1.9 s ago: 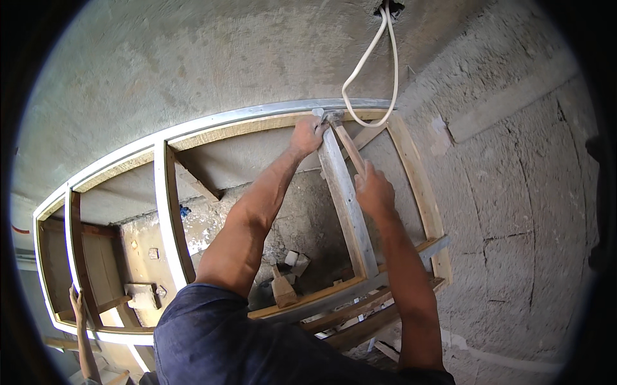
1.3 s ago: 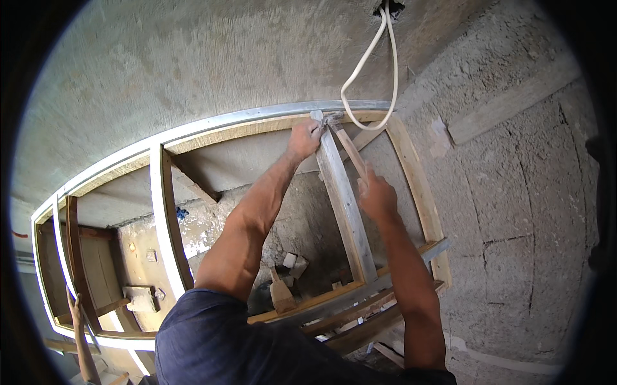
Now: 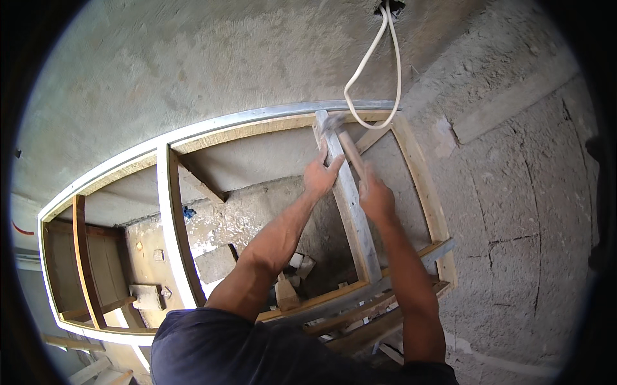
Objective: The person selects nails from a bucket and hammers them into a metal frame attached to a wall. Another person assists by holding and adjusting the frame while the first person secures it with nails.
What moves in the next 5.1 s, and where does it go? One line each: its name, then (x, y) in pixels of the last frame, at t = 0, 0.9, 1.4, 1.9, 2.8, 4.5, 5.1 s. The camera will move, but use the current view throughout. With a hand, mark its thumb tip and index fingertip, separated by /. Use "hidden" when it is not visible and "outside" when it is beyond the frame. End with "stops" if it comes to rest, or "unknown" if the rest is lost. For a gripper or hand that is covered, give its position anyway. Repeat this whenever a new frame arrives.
claw hammer with wooden handle: (352, 154) (353, 143) (357, 145) (356, 146) (356, 148) (350, 257) (323, 294)
left hand: (343, 158)/(323, 141) (343, 157)/(322, 139) (343, 156)/(323, 139) (343, 158)/(322, 140) (343, 158)/(323, 142) (337, 233)/(362, 226) (329, 271)/(346, 284)
right hand: (363, 182)/(371, 159) (367, 179)/(371, 154) (371, 180)/(374, 155) (373, 182)/(375, 156) (373, 182)/(375, 154) (342, 275)/(351, 264) (323, 311)/(329, 299)

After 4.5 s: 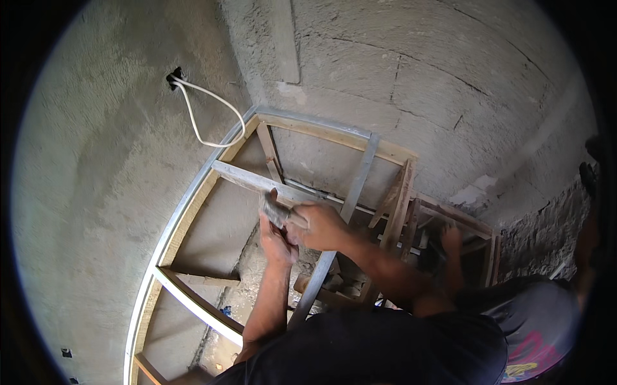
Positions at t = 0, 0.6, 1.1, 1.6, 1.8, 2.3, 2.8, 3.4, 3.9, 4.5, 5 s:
claw hammer with wooden handle: (286, 216) (301, 254) (370, 209) (405, 196) (442, 187) (418, 212) (402, 159) (398, 156) (402, 148) (398, 153) (398, 154)
left hand: (263, 211)/(277, 194) (294, 238)/(317, 235) (344, 214)/(356, 223) (388, 204)/(390, 203) (373, 163)/(375, 166) (369, 138)/(369, 141) (372, 138)/(370, 140) (372, 140)/(370, 143) (365, 140)/(365, 139) (366, 144)/(362, 139) (367, 146)/(361, 140)
right hand: (292, 229)/(294, 220) (314, 265)/(310, 253) (366, 221)/(367, 213) (397, 199)/(402, 195) (420, 185)/(420, 182) (394, 209)/(398, 203) (407, 185)/(413, 174) (407, 177)/(413, 165) stops

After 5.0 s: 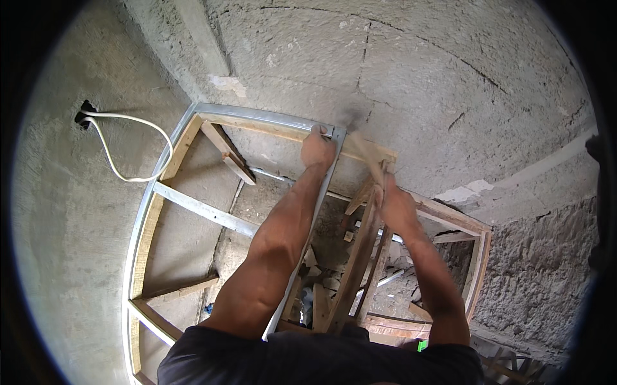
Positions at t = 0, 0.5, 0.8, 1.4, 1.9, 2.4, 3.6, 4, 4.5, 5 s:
claw hammer with wooden handle: (370, 156) (371, 144) (370, 149) (367, 157) (363, 153) (336, 226) (322, 259) (327, 253) (490, 271) (386, 207)
left hand: (331, 142)/(323, 133) (330, 141)/(323, 133) (329, 140)/(323, 132) (327, 140)/(322, 132) (309, 136)/(307, 132) (303, 224)/(319, 216) (323, 279)/(325, 276) (322, 266)/(324, 261) (286, 137)/(285, 144) (309, 120)/(309, 120)
right hand: (379, 190)/(388, 174) (380, 184)/(390, 174) (382, 183)/(390, 175) (382, 189)/(389, 182) (375, 188)/(384, 177) (326, 249)/(330, 238) (326, 273)/(338, 269) (329, 268)/(337, 261) (400, 249)/(411, 214) (367, 249)/(369, 241)

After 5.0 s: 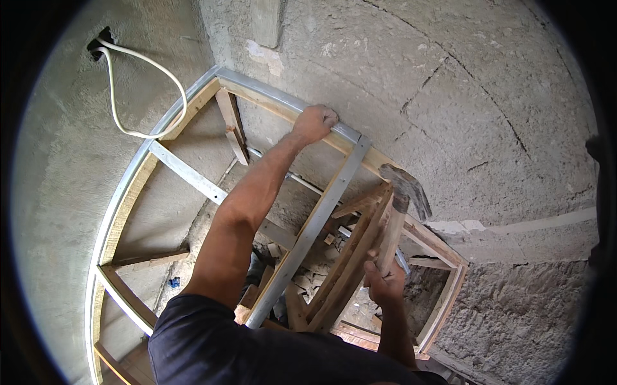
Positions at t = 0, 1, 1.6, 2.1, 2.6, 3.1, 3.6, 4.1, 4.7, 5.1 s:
claw hammer with wooden handle: (394, 226) (363, 148) (372, 140) (369, 141) (360, 152) (370, 150) (379, 146) (384, 142) (361, 147) (364, 140)
left hand: (335, 120)/(334, 118) (335, 123)/(334, 121) (334, 122)/(335, 122) (333, 123)/(333, 123) (334, 122)/(334, 123) (333, 125)/(335, 116) (318, 123)/(321, 115) stops
right hand: (368, 263)/(369, 255) (361, 182)/(373, 166) (367, 175)/(379, 168) (366, 174)/(376, 167) (366, 176)/(376, 170) (367, 185)/(378, 176) (373, 184)/(381, 177) (365, 179)/(377, 171) (361, 177)/(373, 166) (363, 177)/(374, 172)

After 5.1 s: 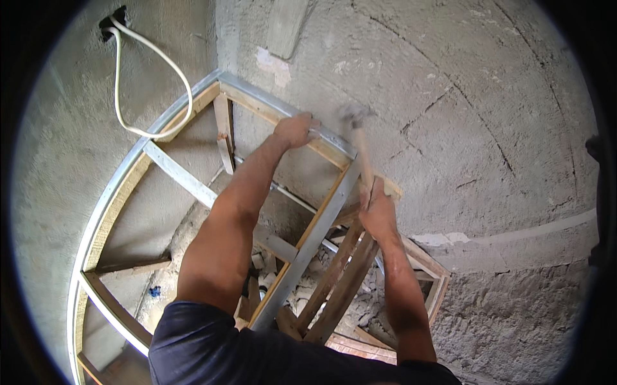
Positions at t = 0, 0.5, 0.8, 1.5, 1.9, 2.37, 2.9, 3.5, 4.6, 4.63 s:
claw hammer with wooden handle: (362, 156) (358, 164) (358, 158) (389, 240) (361, 314) (354, 314) (335, 288) (386, 336) (323, 325) (322, 324)
left hand: (317, 135)/(317, 127) (317, 137)/(316, 127) (318, 136)/(317, 125) (329, 173)/(330, 175) (339, 344)/(346, 335) unknown
right hand: (361, 192)/(370, 187) (360, 193)/(370, 191) (359, 190)/(368, 188) (360, 254)/(367, 247) (339, 315)/(341, 313) (328, 322)/(330, 319) (319, 317)/(319, 314) (353, 333)/(355, 320) (295, 326)/(300, 322) (294, 326)/(300, 322)

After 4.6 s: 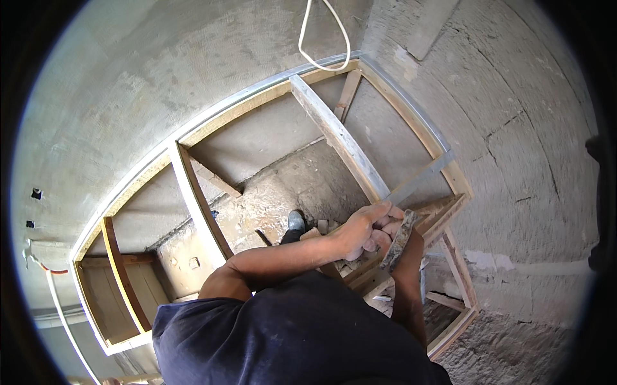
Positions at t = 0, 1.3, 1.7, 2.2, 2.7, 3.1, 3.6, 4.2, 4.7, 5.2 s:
claw hammer with wooden handle: (397, 242) (457, 218) (469, 177) (460, 166) (458, 158) (456, 161) (409, 124) (394, 73) (390, 80) (402, 69)
left hand: (386, 201)/(401, 217) (428, 194)/(432, 187) (367, 87)/(368, 88) (366, 66)/(365, 67) (371, 68)/(371, 67) (370, 59)/(370, 59) (373, 63)/(372, 63) (376, 64)/(374, 64) (376, 65)/(372, 66) (368, 66)/(364, 61)
right hand: (375, 235)/(380, 234) (446, 196)/(443, 202) (476, 161)/(470, 167) (439, 153)/(446, 153) (436, 152)/(447, 151) (434, 155)/(439, 154) (401, 150)/(411, 144) (394, 91)/(402, 89) (392, 95)/(400, 95) (397, 90)/(405, 91)

